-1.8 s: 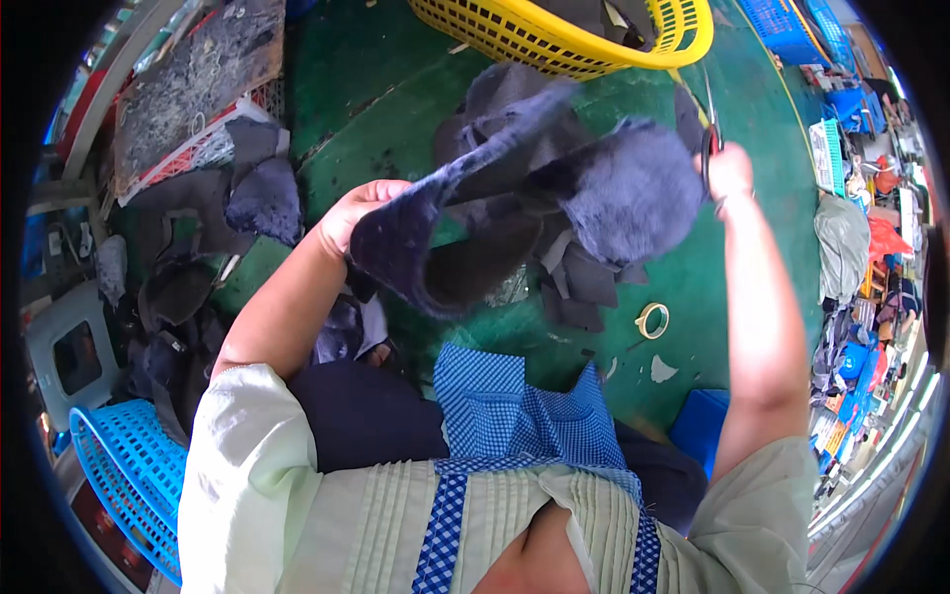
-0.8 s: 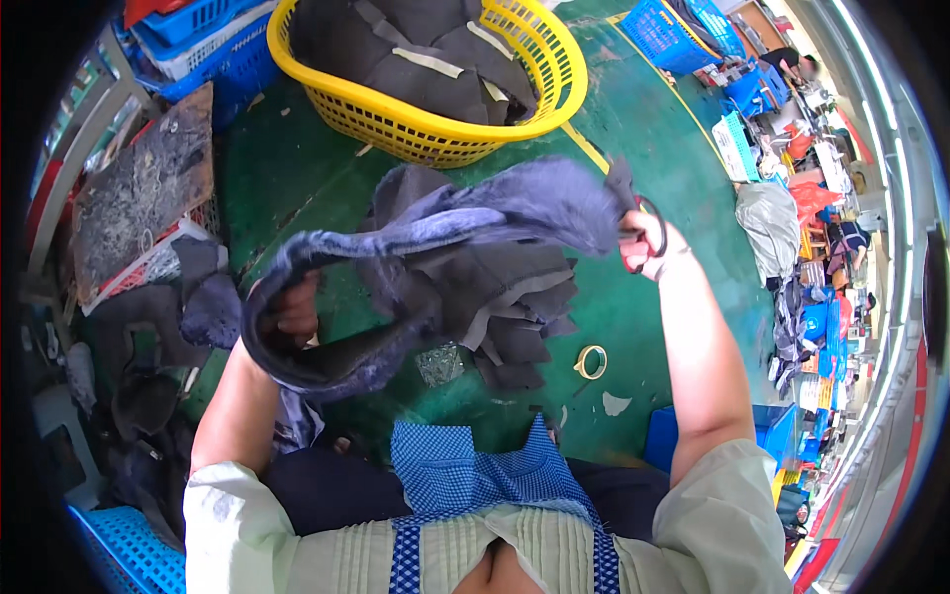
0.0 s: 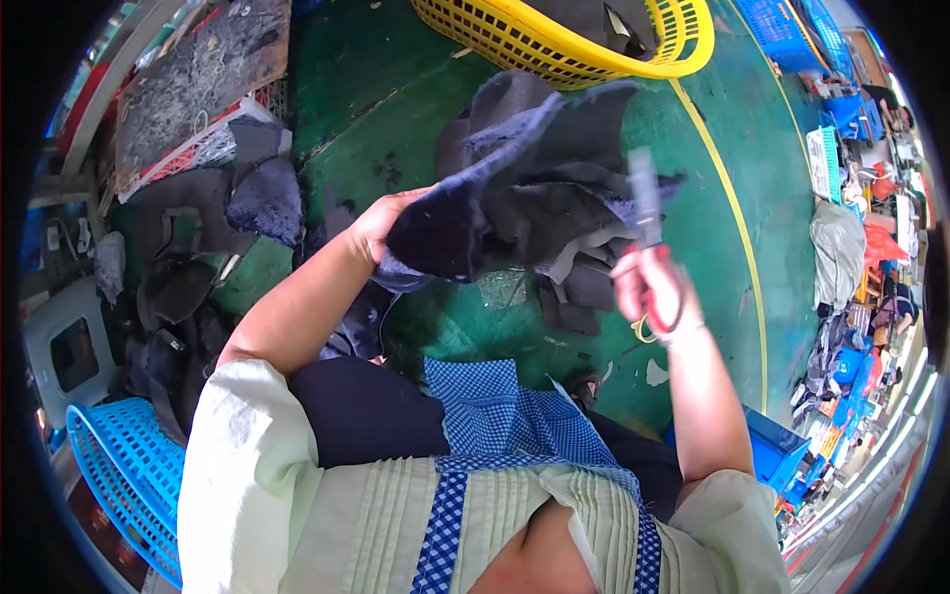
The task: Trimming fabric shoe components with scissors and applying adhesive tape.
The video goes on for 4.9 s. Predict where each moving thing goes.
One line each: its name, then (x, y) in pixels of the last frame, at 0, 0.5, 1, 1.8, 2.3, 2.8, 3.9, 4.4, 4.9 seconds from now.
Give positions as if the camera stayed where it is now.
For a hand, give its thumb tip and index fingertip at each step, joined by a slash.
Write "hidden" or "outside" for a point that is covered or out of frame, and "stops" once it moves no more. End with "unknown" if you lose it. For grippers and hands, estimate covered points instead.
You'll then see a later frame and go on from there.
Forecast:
red and black handled scissors: (650, 238) (617, 142) (584, 201) (529, 250) (509, 238) (543, 178) (600, 286) (591, 289) (567, 273)
gray fur-lined fabric piece: (572, 156) (555, 144) (559, 128) (559, 128) (559, 128) (559, 128) hidden hidden hidden
gray fur-lined fabric piece: (445, 223) (444, 208) (447, 204) (434, 201) (419, 223) (447, 271) (515, 145) stops
gray fur-lined fabric piece: hidden hidden hidden hidden hidden hidden (505, 262) (478, 244) (463, 240)
left hand: (435, 194)/(456, 198) (428, 193)/(453, 198) (426, 191)/(451, 194) (421, 188)/(445, 190) (406, 183)/(438, 193) (434, 243)/(453, 248) (498, 245)/(480, 222) (452, 217)/(481, 203) (458, 198)/(478, 179)
right hand: (643, 247)/(631, 271) (600, 172)/(617, 154) (575, 219)/(603, 199) (528, 241)/(514, 288) (498, 225)/(495, 271) (504, 209)/(507, 179) (599, 292)/(598, 326) (586, 295)/(593, 327) (551, 273)/(558, 306)

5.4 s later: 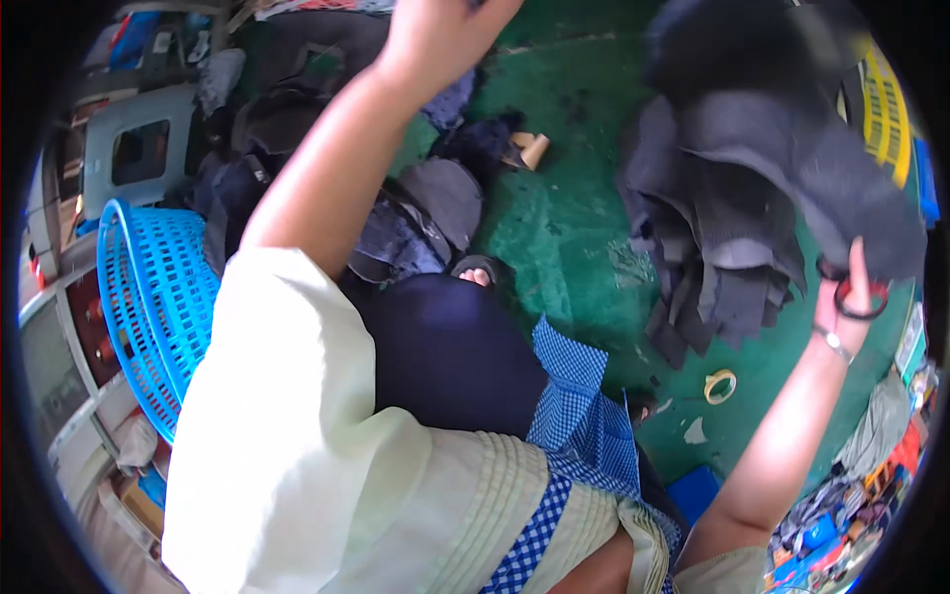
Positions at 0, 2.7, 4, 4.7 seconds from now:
red and black handled scissors: (852, 288) hidden (887, 203) (807, 331)
gray fur-lined fabric piece: hidden (460, 61) (864, 127) (769, 150)

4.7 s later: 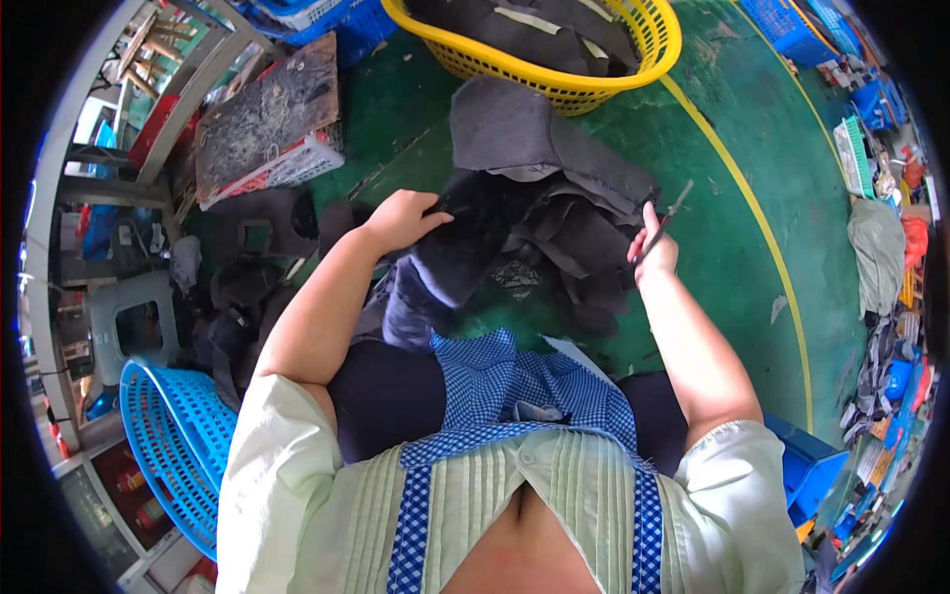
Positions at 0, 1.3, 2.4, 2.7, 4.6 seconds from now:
red and black handled scissors: (661, 226) (645, 49) (635, 218) (550, 248) (501, 66)
gray fur-lined fabric piece: (453, 245) (469, 171) (521, 152) (521, 152) hidden
gray fur-lined fabric piece: hidden hidden (346, 229) (337, 230) (400, 163)
left hand: (450, 222)/(431, 217) (403, 275)/(426, 208) (452, 222)/(459, 207) (450, 233)/(460, 213) (457, 130)/(498, 183)
right hand: (646, 202)/(644, 231) (561, 34)/(558, 25) (633, 218)/(626, 254) (540, 248)/(561, 287) (441, 123)/(479, 93)

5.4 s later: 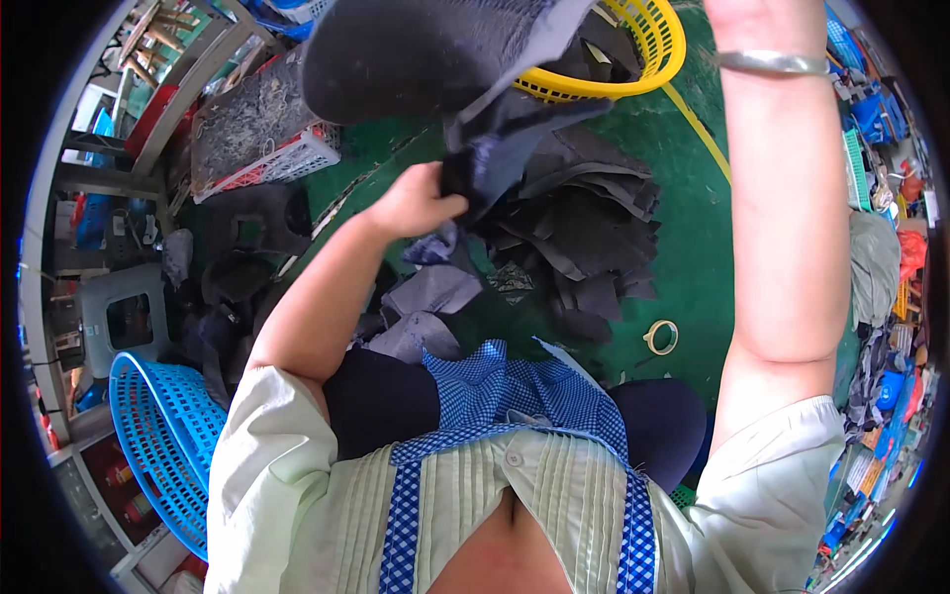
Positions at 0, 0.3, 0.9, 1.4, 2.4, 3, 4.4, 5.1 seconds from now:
red and black handled scissors: (687, 134) (710, 148) (546, 223) (626, 86) (644, 222) (549, 249) (685, 172) (527, 213)
gray fur-lined fabric piece: (430, 59) (548, 117) (510, 136) hidden hidden hidden hidden hidden
gray fur-lined fabric piece: (490, 163) (483, 214) (461, 229) (513, 65) (531, 142) (531, 142) hidden hidden
gray fur-lined fabric piece: hidden hidden hidden hidden (490, 251) (471, 247) (504, 146) (504, 146)
left hand: (461, 205)/(468, 182) (431, 196)/(439, 179) (449, 211)/(445, 194) (477, 207)/(447, 143) (493, 219)/(486, 211) (477, 211)/(470, 205) (457, 228)/(454, 209) (444, 241)/(446, 218)

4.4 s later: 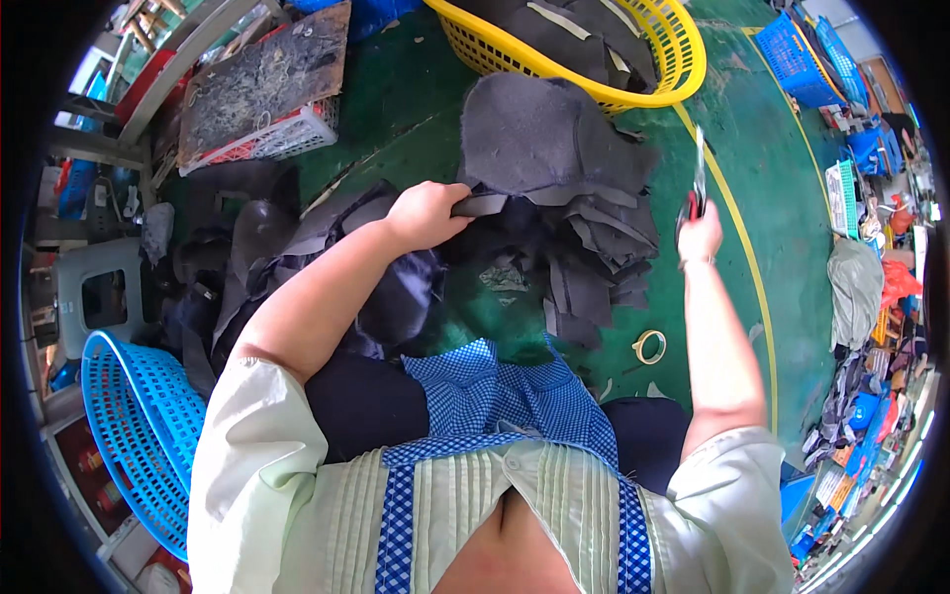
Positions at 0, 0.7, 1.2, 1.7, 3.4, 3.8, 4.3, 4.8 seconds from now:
red and black handled scissors: (698, 190) (547, 216) (408, 40) outside (698, 153) (570, 264) (560, 234) (560, 214)
gray fur-lined fabric piece: (475, 223) (478, 227) (426, 212) (533, 50) (568, 135) (553, 141) stops
gray fur-lined fabric piece: hidden hidden hidden hidden (324, 188) (461, 254) (407, 209) (230, 152)
left hand: (466, 223)/(464, 203) (454, 236)/(457, 212) (432, 229)/(440, 133) (305, 235)/(307, 180) (489, 193)/(491, 191) (477, 194)/(476, 182) (373, 171)/(366, 151) (192, 161)/(192, 153)
right hand: (686, 196)/(689, 200) (518, 254)/(547, 247) (472, 83)/(472, 55) outside (686, 170)/(699, 172) (575, 260)/(561, 308) (547, 247)/(555, 279) (534, 236)/(558, 255)

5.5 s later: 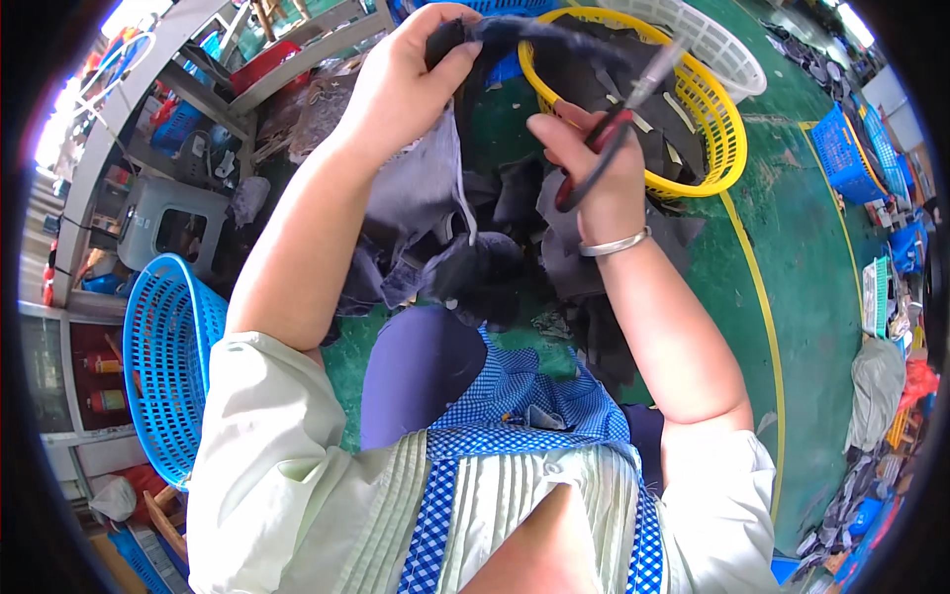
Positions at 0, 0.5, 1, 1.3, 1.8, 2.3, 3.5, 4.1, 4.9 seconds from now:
red and black handled scissors: (616, 119) (746, 165) (703, 273) (619, 305) (611, 230) hidden (614, 174) (712, 274) (624, 198)
gray fur-lined fabric piece: (497, 52) (639, 135) (657, 216) (639, 213) (639, 213) hidden hidden hidden hidden
gray fur-lined fabric piece: hidden hidden (546, 276) (545, 276) (580, 268) (643, 145) (670, 221) hidden hidden
gray fur-lined fabric piece: hidden hidden hidden hidden hidden (545, 240) (557, 168) (617, 207) (559, 200)
left hand: (478, 44)/(477, 19) (539, 130)/(568, 139) (558, 253)/(553, 219) (548, 263)/(548, 228) (570, 264)/(562, 243) (507, 249)/(503, 219) (555, 270)/(541, 243) (563, 264)/(557, 233) (569, 148)/(537, 138)
right hand: (528, 127)/(570, 112) (695, 131)/(693, 114) (703, 247)/(706, 249) (625, 304)/(616, 343) (592, 213)/(572, 252) (821, 85)/(820, 79) (574, 204)/(576, 213) (704, 250)/(694, 265) (560, 232)/(598, 228)

